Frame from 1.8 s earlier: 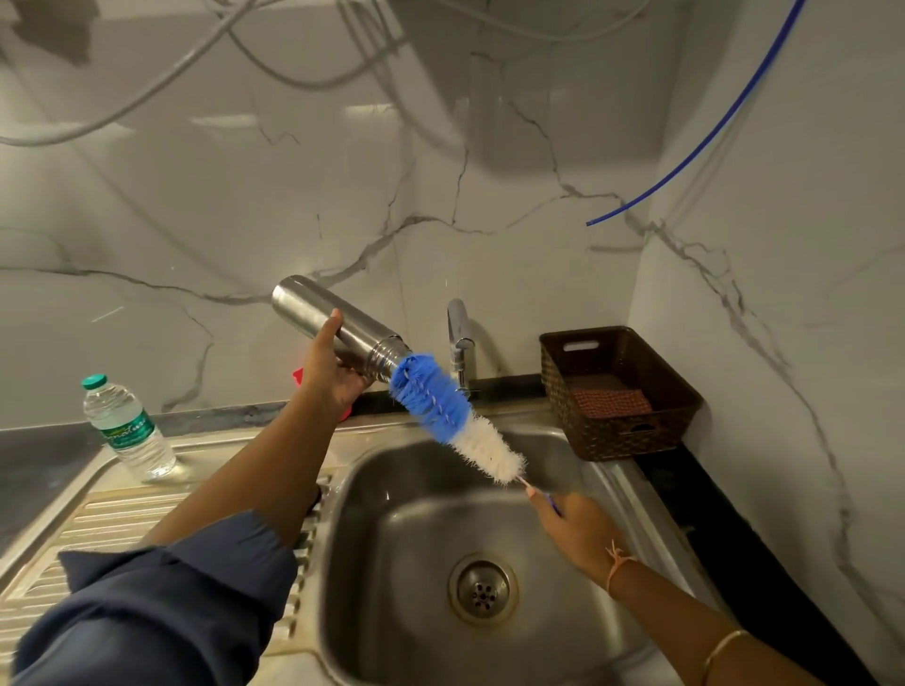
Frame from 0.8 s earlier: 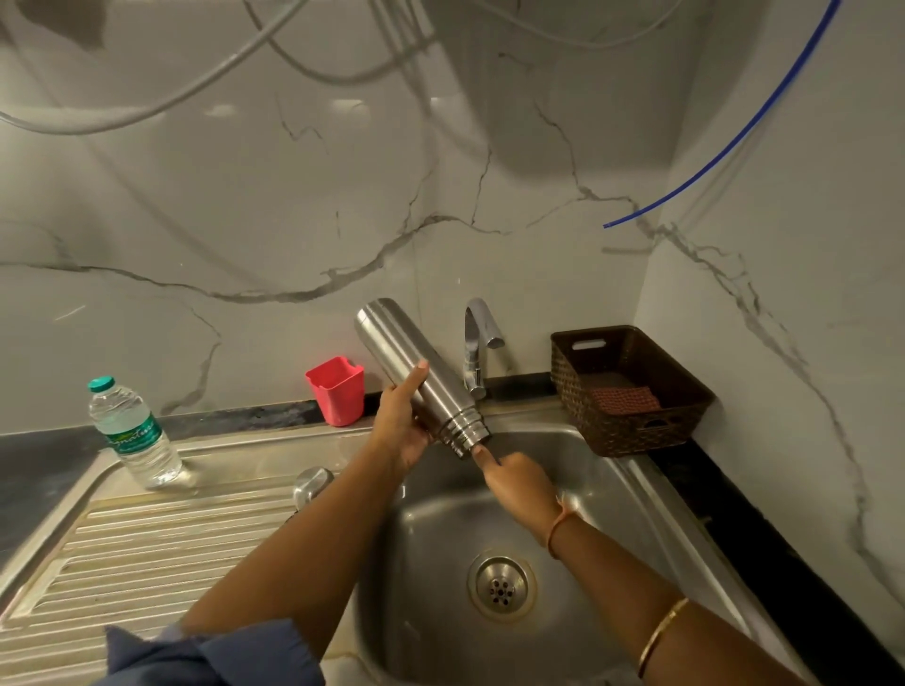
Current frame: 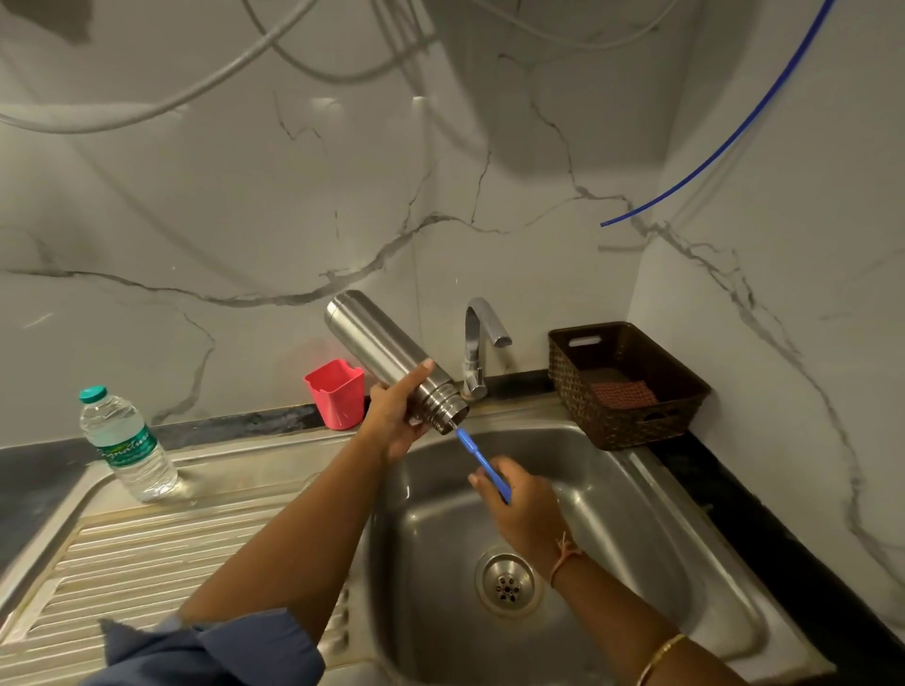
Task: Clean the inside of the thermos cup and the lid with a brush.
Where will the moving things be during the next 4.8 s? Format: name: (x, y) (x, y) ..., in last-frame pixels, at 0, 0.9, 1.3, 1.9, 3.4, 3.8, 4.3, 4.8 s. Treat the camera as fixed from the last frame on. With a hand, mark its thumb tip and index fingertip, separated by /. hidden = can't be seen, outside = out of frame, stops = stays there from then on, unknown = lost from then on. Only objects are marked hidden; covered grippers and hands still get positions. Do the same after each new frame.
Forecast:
stainless steel thermos: (392, 356) (387, 329) (399, 321) (394, 333) (405, 316) (388, 324) (378, 316) (371, 307)
blue and white bottle brush: (468, 441) (476, 417) (478, 398) (463, 415) (473, 405) (470, 406) (472, 407) (482, 417)
left hand: (434, 364)/(414, 378) (468, 382)/(423, 384) (457, 370)/(439, 370) (444, 380)/(432, 383) (456, 362)/(437, 367) (452, 376)/(425, 375) (441, 369)/(414, 368) (431, 358)/(411, 358)
right hand: (472, 473)/(476, 481) (499, 444)/(499, 457) (510, 431)/(508, 437) (487, 442)/(469, 449) (504, 434)/(490, 450) (516, 466)/(513, 472) (524, 475)/(524, 488) (545, 476)/(545, 505)

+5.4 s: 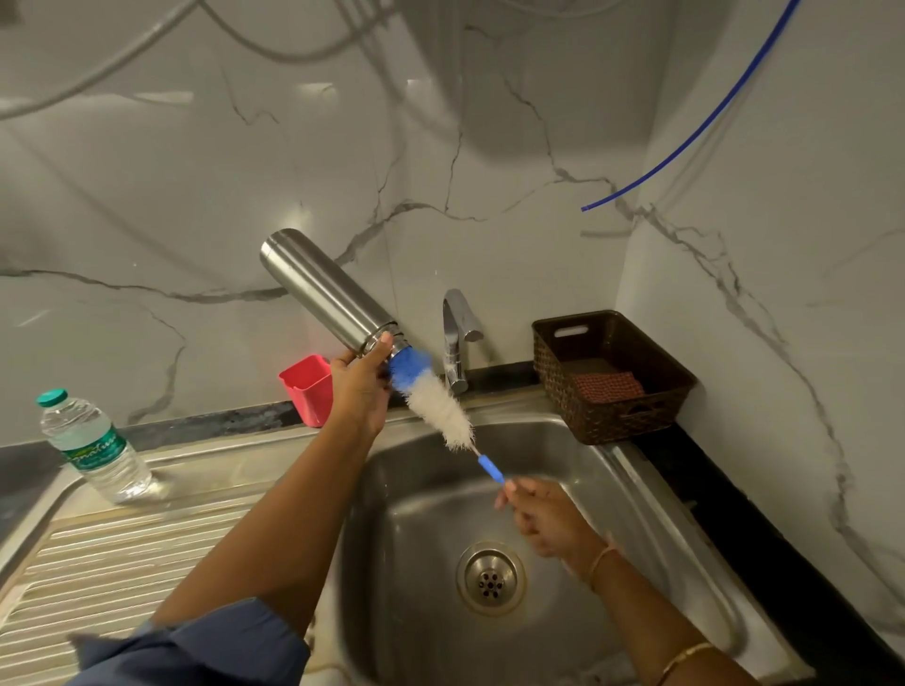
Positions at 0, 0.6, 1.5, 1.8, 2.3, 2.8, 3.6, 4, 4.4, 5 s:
stainless steel thermos: (328, 291) (320, 270) (291, 273) (293, 256) (284, 241) (295, 240) (283, 246) (285, 232) (278, 238) (312, 331)
blue and white bottle brush: (455, 429) (444, 425) (443, 393) (435, 403) (436, 391) (445, 393) (437, 401) (439, 399) (467, 436) (488, 439)
left hand: (394, 342)/(375, 342) (378, 332)/(353, 332) (366, 321)/(339, 327) (365, 309)/(340, 313) (365, 309)/(328, 306) (368, 302)/(346, 301) (364, 297)/(337, 301) (363, 290)/(332, 293) (355, 299)/(321, 296) (369, 404)/(344, 386)
right hand: (510, 480)/(504, 503) (503, 476)/(505, 510) (501, 463)/(505, 471) (489, 457)/(492, 491) (497, 446)/(499, 455) (506, 449)/(485, 460) (486, 448)/(481, 469) (491, 458)/(486, 483) (515, 482)/(516, 511) (534, 480)/(543, 504)

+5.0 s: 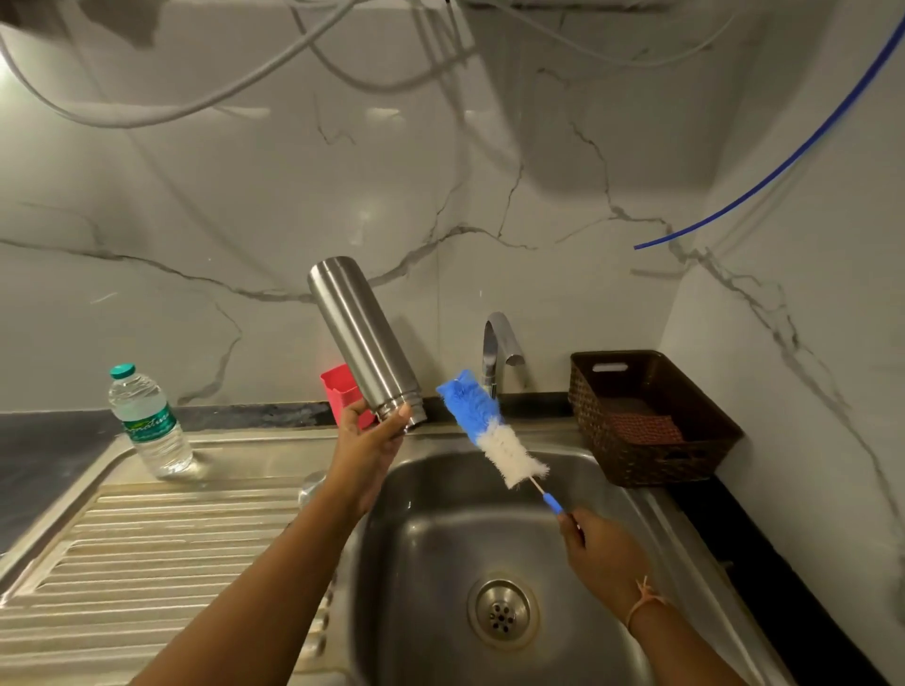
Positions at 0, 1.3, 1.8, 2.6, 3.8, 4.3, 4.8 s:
stainless steel thermos: (363, 338) (331, 376) (371, 387) (385, 411) (356, 388) (374, 383) (360, 365)
blue and white bottle brush: (519, 465) (375, 343) (457, 380) (464, 429) (479, 424) (496, 447) (473, 455)
left hand: (408, 415)/(386, 394) (370, 461)/(352, 436) (390, 456)/(388, 440) (454, 484)/(432, 466) (416, 384)/(389, 390) (429, 391)/(401, 397) (424, 383)/(381, 378)
right hand: (562, 514)/(570, 541) (418, 325)/(426, 329) (509, 402)/(512, 419) (465, 488)/(475, 508) (531, 503)/(522, 457) (532, 522)/(527, 477) (505, 522)/(499, 487)

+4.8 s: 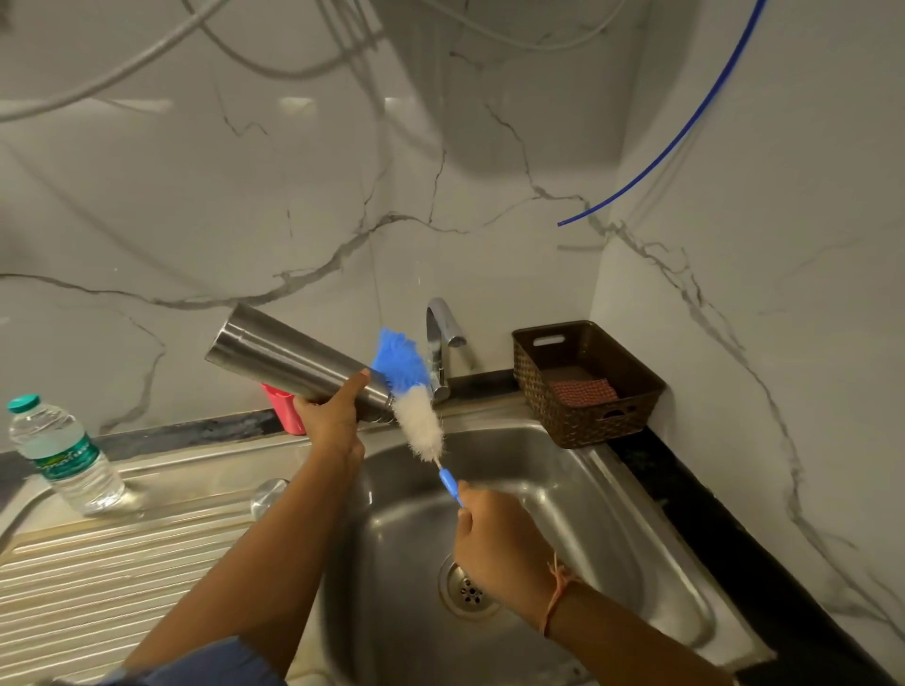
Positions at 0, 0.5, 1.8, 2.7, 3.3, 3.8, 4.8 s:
stainless steel thermos: (300, 364) (304, 367) (325, 356) (335, 360) (317, 366) (333, 352) (318, 362)
blue and white bottle brush: (424, 437) (419, 408) (434, 409) (425, 429) (423, 418) (449, 402) (438, 383)
left hand: (368, 374)/(324, 375) (372, 380)/(341, 382) (387, 379)/(347, 377) (388, 378)/(347, 388) (360, 367)/(341, 382) (386, 376)/(362, 369) (366, 371)/(361, 371)
right hand: (460, 495)/(452, 464) (460, 472)/(454, 487) (461, 461)/(472, 467) (453, 482)/(469, 487) (455, 472)/(467, 485) (475, 453)/(489, 454) (496, 421)/(476, 425)

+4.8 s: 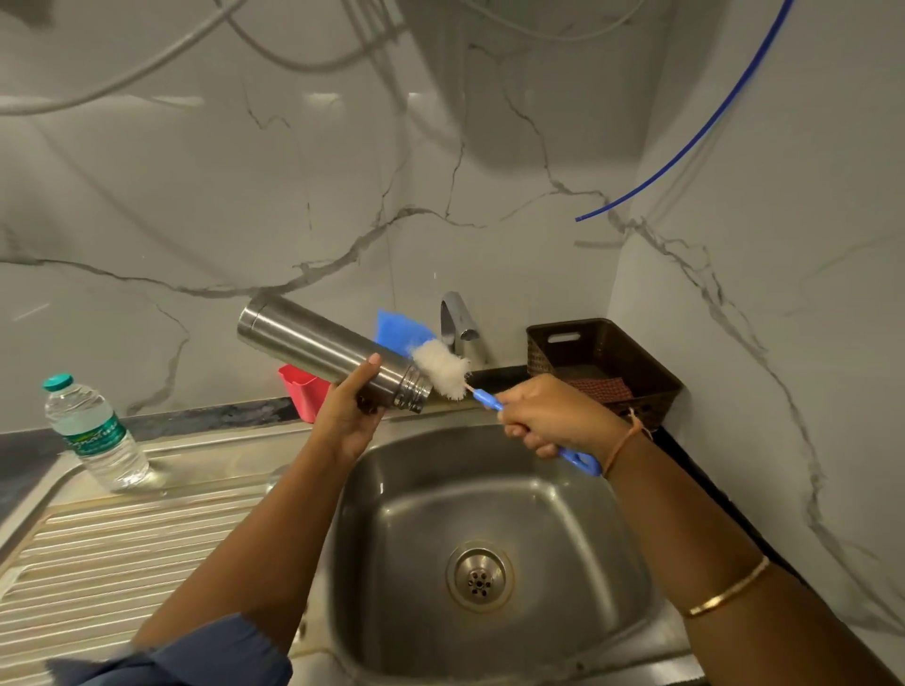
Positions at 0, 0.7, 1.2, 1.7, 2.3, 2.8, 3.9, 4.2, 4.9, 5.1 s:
stainless steel thermos: (332, 351) (340, 359) (330, 373) (316, 408) (300, 431) (304, 434) (358, 450) (357, 436) (380, 441) (364, 434)
blue and white bottle brush: (448, 373) (460, 377) (445, 416) (443, 396) (323, 336) (312, 297) (455, 448) (455, 456) (483, 465) (452, 464)
left hand: (378, 361)/(374, 361) (391, 341)/(394, 352) (389, 372)/(380, 371) (370, 421)/(349, 418) (351, 446)/(327, 444) (352, 445)/(330, 445) (380, 472)/(383, 479) (367, 462)/(358, 447) (353, 429)/(338, 428) (357, 428)/(338, 419)
right hand: (505, 413)/(486, 416) (482, 429)/(461, 421) (472, 459)/(452, 453) (482, 433)/(481, 450) (371, 304)/(377, 314) (356, 250)/(359, 264) (522, 494)/(511, 506) (529, 516)/(528, 532) (531, 521)/(537, 542) (510, 528)/(523, 558)

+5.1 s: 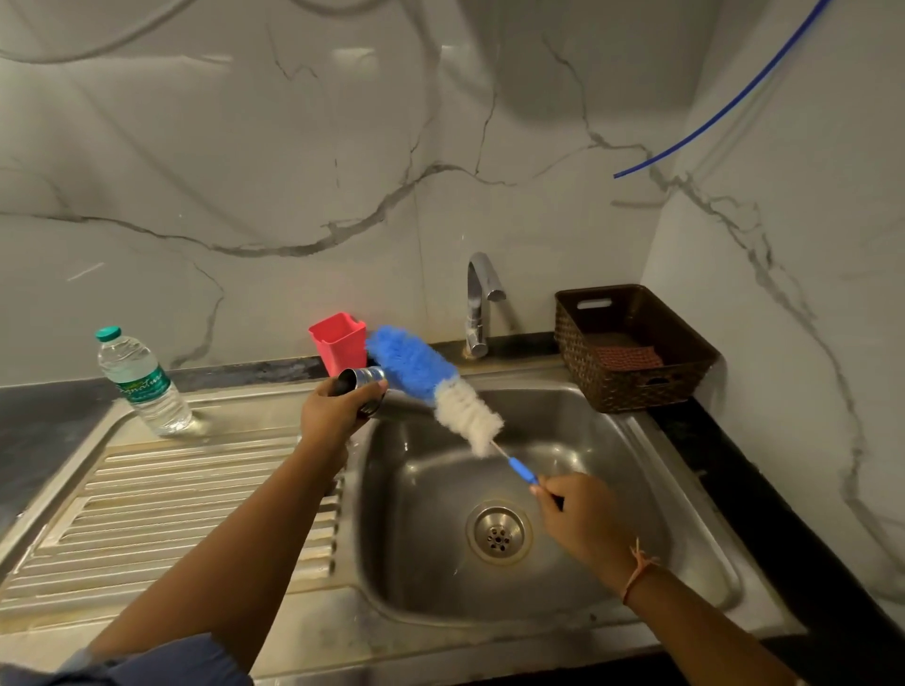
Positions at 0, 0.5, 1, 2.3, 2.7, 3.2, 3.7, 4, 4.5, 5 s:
stainless steel thermos: (390, 390) (413, 403) (427, 418) (416, 414) (398, 401) (404, 392) (402, 383) (404, 351) (422, 370) (416, 423)
blue and white bottle brush: (475, 423) (508, 434) (532, 431) (531, 435) (508, 449) (515, 434) (526, 424) (488, 453) (463, 445) (464, 372)
left hand: (383, 384)/(365, 375) (391, 403)/(379, 364) (403, 430)/(412, 375) (382, 408)/(384, 422) (380, 401)/(387, 411) (373, 395)/(388, 411) (359, 404)/(397, 424) (351, 397)/(391, 406) (367, 394)/(388, 417) (368, 421)/(382, 452)
right hand: (530, 486)/(543, 515) (564, 486)/(577, 515) (593, 458)/(617, 476) (584, 495)/(584, 516) (568, 510)/(570, 533) (570, 502)/(573, 529) (572, 489)/(576, 517) (556, 522)/(552, 537) (535, 511)/(529, 513) (512, 425)/(521, 438)

